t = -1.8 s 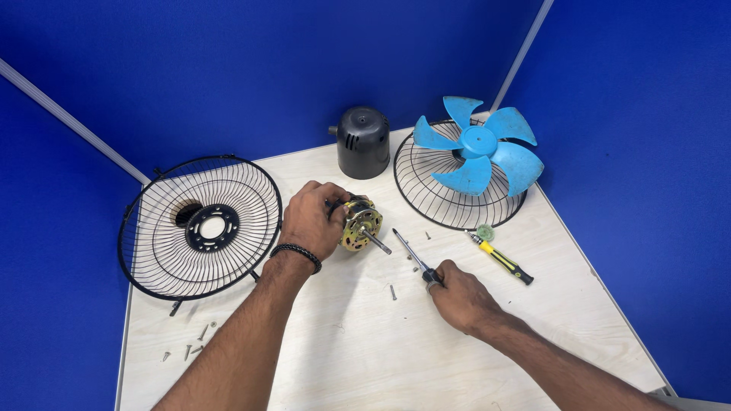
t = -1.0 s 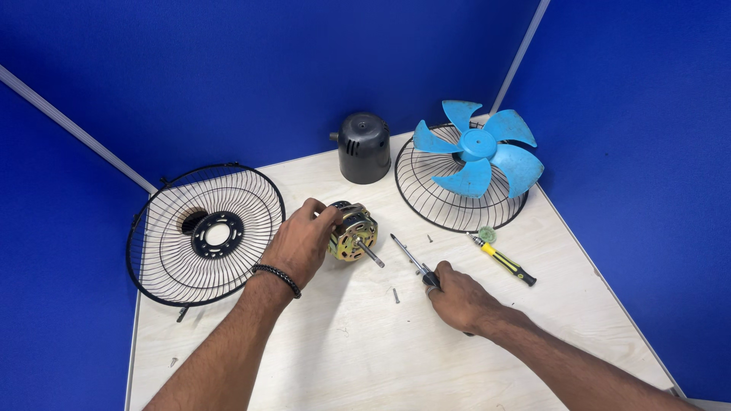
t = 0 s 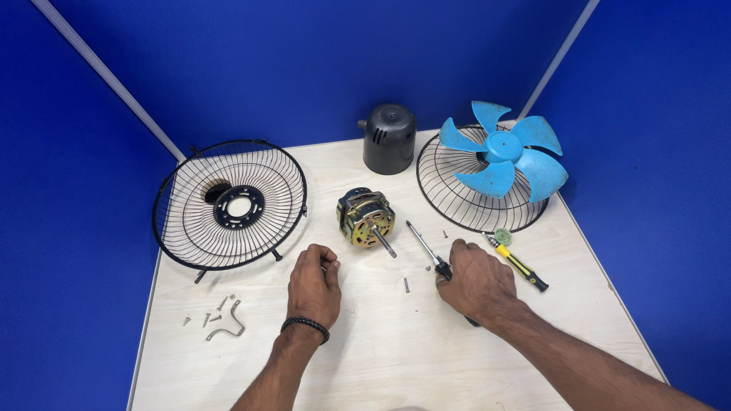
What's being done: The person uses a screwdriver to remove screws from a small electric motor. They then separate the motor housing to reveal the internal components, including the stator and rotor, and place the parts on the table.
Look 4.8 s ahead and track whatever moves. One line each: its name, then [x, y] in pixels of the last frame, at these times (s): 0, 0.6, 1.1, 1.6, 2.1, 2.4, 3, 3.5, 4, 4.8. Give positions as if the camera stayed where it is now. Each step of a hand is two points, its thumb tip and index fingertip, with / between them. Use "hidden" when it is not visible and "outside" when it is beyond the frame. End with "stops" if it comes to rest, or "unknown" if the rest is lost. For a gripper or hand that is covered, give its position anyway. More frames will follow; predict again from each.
brass-coloured front motor cover: [370, 225] [370, 225] [362, 226] [366, 221] [356, 253] [341, 279] [253, 294] [298, 287] [315, 269] [319, 267]
silvery rear motor cover: [359, 200] [359, 200] [359, 196] [373, 195] [342, 226] [321, 246] [277, 291] hidden hidden hidden
copper-wound stator: [364, 210] [364, 210] [362, 209] [373, 206] [340, 233] [319, 251] [272, 290] hidden hidden hidden
rotor with steel shaft: [379, 236] [379, 236] [355, 242] [357, 237] [346, 255] [330, 281] [237, 295] [294, 284] [311, 266] [314, 262]
left hand: [334, 263]/[333, 261] [325, 275]/[327, 271] [321, 271]/[323, 262] [359, 270]/[337, 214] [389, 294]/[340, 222] [373, 309]/[332, 257] [291, 309]/[256, 283] [312, 319]/[284, 266] [325, 302]/[304, 249] [332, 296]/[305, 246]
right hand: [441, 285]/[459, 272] [381, 264]/[408, 213] [368, 248]/[388, 196] [369, 241]/[397, 204] [360, 260]/[364, 257] [345, 285]/[359, 277] [351, 318]/[323, 281] [360, 286]/[337, 259] [325, 250]/[319, 214] [323, 247]/[314, 215]

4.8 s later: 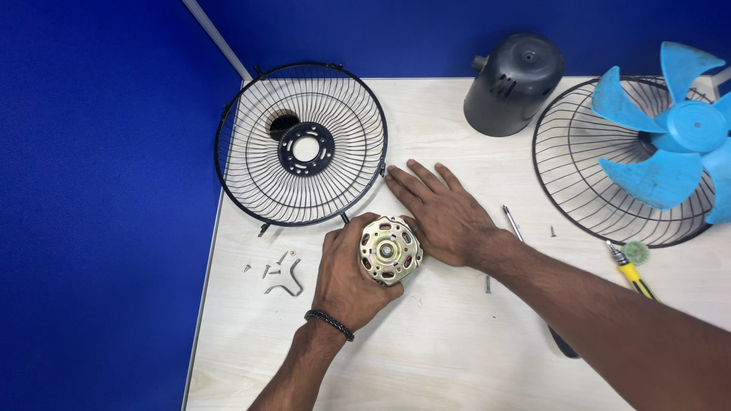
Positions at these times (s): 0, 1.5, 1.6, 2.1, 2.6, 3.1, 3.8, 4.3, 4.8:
brass-coloured front motor cover: [388, 250] [395, 272] [394, 263] [385, 252] [407, 259] [434, 263] [436, 266] [438, 261] [435, 259]
silvery rear motor cover: hidden [424, 285] [427, 276] [421, 259] [439, 272] [428, 280] [413, 293] [407, 273] [405, 269]
rotor with steel shaft: [386, 250] [386, 264] [385, 256] [369, 246] [399, 252] [433, 258] [441, 256] stops
left hand: [400, 290]/[377, 223] [425, 312]/[389, 256] [427, 304]/[387, 248] [426, 289]/[384, 243] [441, 297]/[398, 241] [458, 312]/[426, 245] [446, 317]/[420, 231] [449, 305]/[419, 226] [442, 300]/[421, 225]
right hand: [396, 223]/[390, 179] [444, 315]/[458, 254] [438, 343]/[445, 270] [400, 369]/[387, 315] [459, 325]/[463, 266] [481, 305]/[501, 250] [446, 321]/[445, 222] [441, 320]/[450, 238] [436, 316]/[454, 236]

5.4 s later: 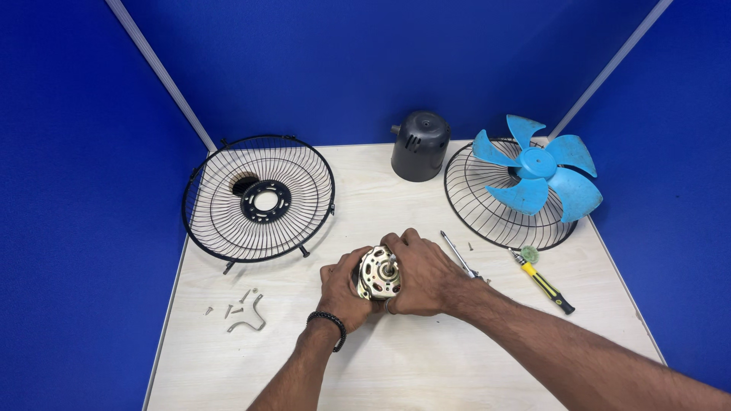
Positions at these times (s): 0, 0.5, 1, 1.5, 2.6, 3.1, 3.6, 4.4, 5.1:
brass-coloured front motor cover: [380, 272] [380, 271] [382, 271] [383, 268] [390, 247] [411, 237] [425, 242] [423, 255] [427, 268]
copper-wound stator: hidden hidden hidden hidden [368, 278] [386, 276] [382, 268] [374, 262] [376, 262]
rotor with steel shaft: [388, 267] [389, 265] [390, 264] [391, 262] hidden hidden [382, 263] [374, 258] [376, 259]
left hand: [392, 313]/[372, 253] [392, 310]/[373, 252] [390, 309]/[371, 251] [391, 309]/[372, 252] [395, 308]/[364, 252] [395, 310]/[375, 251] [389, 302]/[374, 247] [386, 293]/[367, 244] [389, 291]/[372, 241]
right hand: [384, 312]/[393, 249] [376, 312]/[388, 263] [379, 311]/[383, 244] [388, 308]/[384, 245] [385, 287]/[389, 220] [396, 265]/[416, 217] [413, 248]/[431, 232] [416, 278]/[438, 241] [415, 290]/[434, 245]

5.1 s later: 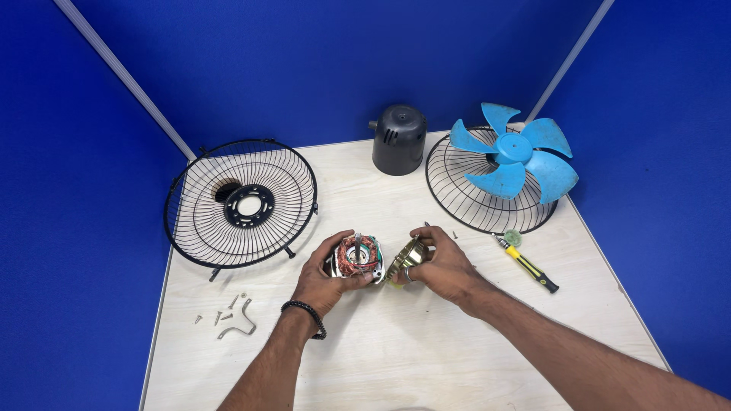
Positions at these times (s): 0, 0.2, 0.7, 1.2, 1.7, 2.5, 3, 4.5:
brass-coloured front motor cover: [409, 259] [406, 260] [412, 264] [412, 263] [404, 252] [398, 239] [392, 235] [396, 225]
left hand: [373, 284]/[354, 237] [373, 282]/[354, 238] [368, 278]/[351, 236] [366, 274]/[347, 235] [366, 275]/[347, 236] [361, 275]/[344, 234] [362, 287]/[344, 229] [370, 294]/[343, 236]
right hand: [398, 281]/[416, 236] [400, 284]/[415, 236] [407, 291]/[424, 237] [412, 294]/[421, 235] [407, 282]/[407, 225] [406, 270]/[409, 215] [402, 276]/[393, 208] [366, 287]/[355, 237]

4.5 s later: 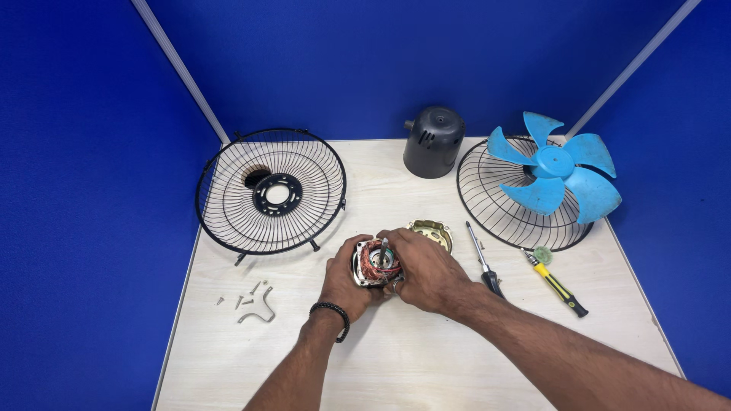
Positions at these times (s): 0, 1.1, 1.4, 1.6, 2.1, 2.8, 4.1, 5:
silvery rear motor cover: [368, 277] [370, 271] [373, 273] [377, 271] [376, 268] [375, 272] [380, 269] [380, 269]
copper-wound stator: [378, 263] [400, 249] [398, 237] [399, 228] [420, 219] [449, 232] [461, 239] [409, 206]
rotor with steel shaft: [382, 257] [378, 265] [377, 267] [378, 265] [376, 261] [379, 265] [371, 257] [351, 228]
left hand: [396, 299]/[373, 238] [393, 297]/[375, 247] [392, 295]/[375, 253] [391, 295]/[375, 252] [388, 293]/[377, 250] [394, 288]/[382, 254] [388, 276]/[370, 249] [370, 238]/[348, 216]
right hand: [394, 293]/[387, 240] [399, 287]/[406, 228] [396, 280]/[410, 211] [392, 269]/[412, 195] [445, 218]/[415, 236] [480, 211]/[417, 248] [484, 236]/[452, 241] [408, 235]/[412, 186]

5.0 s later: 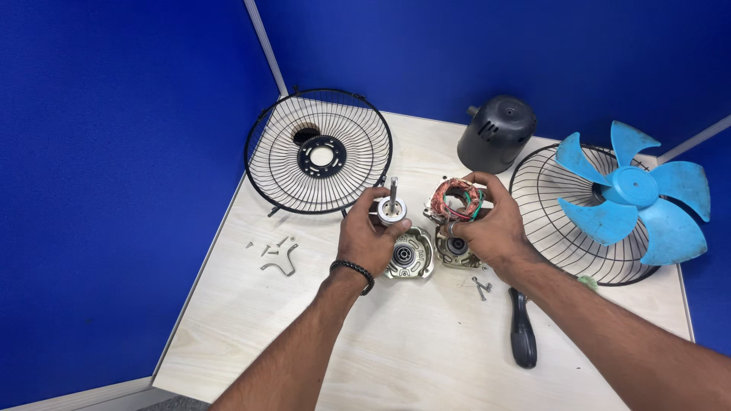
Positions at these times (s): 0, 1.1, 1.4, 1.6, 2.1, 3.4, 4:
silvery rear motor cover: [407, 255] [407, 255] [407, 255] [407, 255] [407, 255] [408, 269] [417, 276]
rotor with steel shaft: [392, 210] [406, 210] [404, 212] [403, 215] [400, 217] [384, 227] [383, 229]
left hand: [409, 224]/[392, 197] [420, 223]/[420, 201] [417, 226]/[417, 202] [417, 228]/[417, 199] [414, 230]/[414, 204] [406, 234]/[394, 214] [404, 231]/[386, 234]
right hand: [449, 231]/[466, 182] [444, 227]/[461, 183] [445, 234]/[470, 191] [442, 235]/[472, 191] [435, 256]/[460, 214] [420, 300]/[421, 264] [425, 310]/[421, 240]

